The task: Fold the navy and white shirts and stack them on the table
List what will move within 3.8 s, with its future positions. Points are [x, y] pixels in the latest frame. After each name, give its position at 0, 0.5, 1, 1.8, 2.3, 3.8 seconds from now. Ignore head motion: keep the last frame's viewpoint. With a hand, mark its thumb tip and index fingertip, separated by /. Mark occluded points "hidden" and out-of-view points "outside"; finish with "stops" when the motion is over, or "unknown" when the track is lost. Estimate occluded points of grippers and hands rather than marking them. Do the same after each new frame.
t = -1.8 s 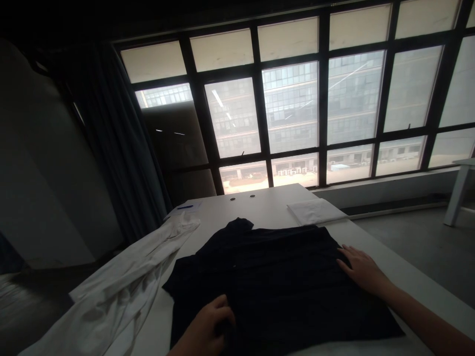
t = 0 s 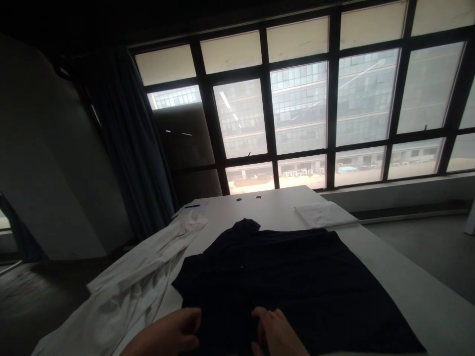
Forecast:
navy shirt: [282, 289] [283, 291] [282, 291] [281, 287] [277, 273] [277, 270]
left hand: [190, 346]/[193, 336] [186, 350]/[187, 333] [226, 315]/[227, 299] unknown
right hand: [258, 355]/[250, 320] [266, 353]/[255, 347] [253, 347]/[244, 329] [263, 333]/[260, 323] [370, 292]/[363, 293] [361, 271]/[365, 275]

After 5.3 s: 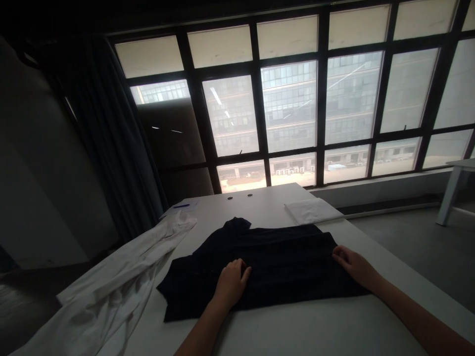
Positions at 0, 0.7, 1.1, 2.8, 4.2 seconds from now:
navy shirt: [263, 267] [263, 268] [263, 266] [270, 295] [272, 293]
left hand: [248, 266]/[246, 271] [261, 280]/[265, 278] [275, 294]/[278, 273] unknown
right hand: [334, 256]/[334, 259] [335, 257]/[334, 259] [318, 263]/[314, 260] [353, 329]/[340, 293] [303, 245]/[307, 234]

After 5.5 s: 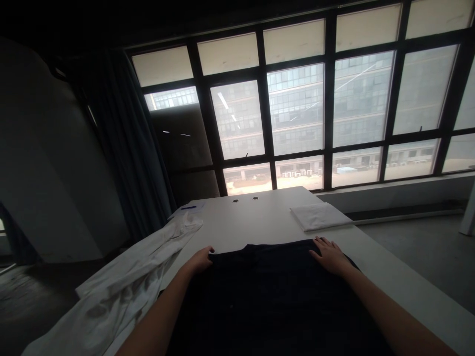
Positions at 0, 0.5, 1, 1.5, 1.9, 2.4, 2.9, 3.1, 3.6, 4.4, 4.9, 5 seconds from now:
left hand: [217, 256]/[214, 254] [210, 256]/[214, 254] [208, 256]/[212, 254] [219, 261]/[215, 253] [236, 278]/[231, 256] [231, 288]/[226, 255] [219, 257]/[218, 252] [208, 254]/[206, 254] [210, 250]/[209, 251] stops
right hand: [310, 252]/[313, 240] [265, 254]/[266, 251] [241, 262]/[242, 261] [233, 268]/[234, 261] [238, 266]/[240, 252] [275, 258]/[276, 244] [327, 243]/[326, 237] [327, 242]/[324, 238] [320, 243]/[314, 237] [322, 246]/[322, 242] [318, 234]/[322, 232] [319, 234]/[322, 232]

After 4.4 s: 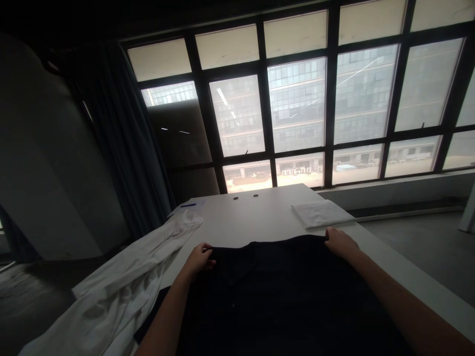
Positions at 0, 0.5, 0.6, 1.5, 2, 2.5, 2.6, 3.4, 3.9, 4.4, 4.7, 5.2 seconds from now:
navy shirt: [275, 299] [274, 299] [274, 299] [275, 302] [276, 307] stops
left hand: [213, 249]/[212, 248] [214, 249]/[210, 249] [213, 248]/[209, 249] [207, 262]/[208, 260] [199, 289]/[203, 280] [269, 295]/[269, 286] [268, 292]/[269, 287] [270, 290]/[275, 275] [271, 288]/[276, 268] [257, 282]/[253, 259] [216, 278]/[211, 261] [208, 284]/[211, 268]
right hand: [326, 243]/[325, 240] [321, 232]/[325, 229] [323, 232]/[326, 229] [335, 244]/[335, 242] [353, 267]/[345, 260] [342, 264]/[348, 264] [344, 268]/[347, 265] [348, 266]/[349, 259] [282, 278]/[277, 265] [309, 268]/[309, 251] [338, 260]/[336, 246] [350, 262]/[338, 250]

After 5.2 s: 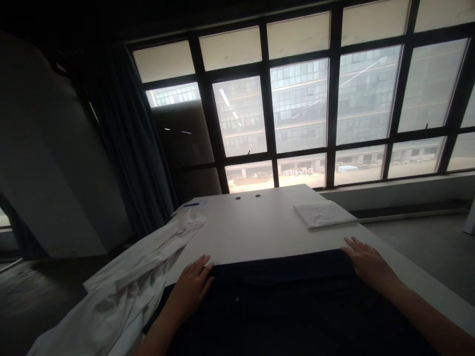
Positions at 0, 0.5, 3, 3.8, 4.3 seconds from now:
navy shirt: [279, 308] [279, 308] [280, 286] [301, 281] [309, 280]
left hand: [213, 280]/[216, 266] [254, 328]/[253, 282] [194, 274]/[193, 276] [237, 245]/[239, 242] [254, 293]/[253, 284]
right hand: [353, 262]/[340, 250] [306, 299]/[297, 275] [275, 293]/[272, 263] [275, 240]/[264, 242] [270, 240]/[268, 238]

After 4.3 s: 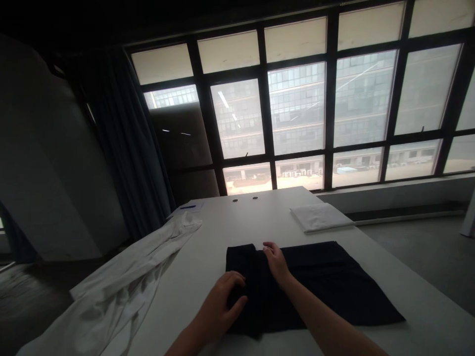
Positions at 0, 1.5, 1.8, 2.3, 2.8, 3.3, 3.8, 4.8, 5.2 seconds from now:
left hand: [244, 301]/[245, 291] [229, 339]/[229, 334] [224, 252]/[224, 251] [233, 245]/[235, 247] [236, 249]/[238, 253] [233, 250]/[233, 254] unknown
right hand: [264, 245]/[262, 243] [265, 343]/[262, 339] [253, 260]/[249, 258] [246, 246]/[246, 246] [254, 249]/[257, 247] [258, 250]/[258, 251] [211, 349]/[218, 324] [258, 250]/[258, 251] [263, 248]/[264, 253]

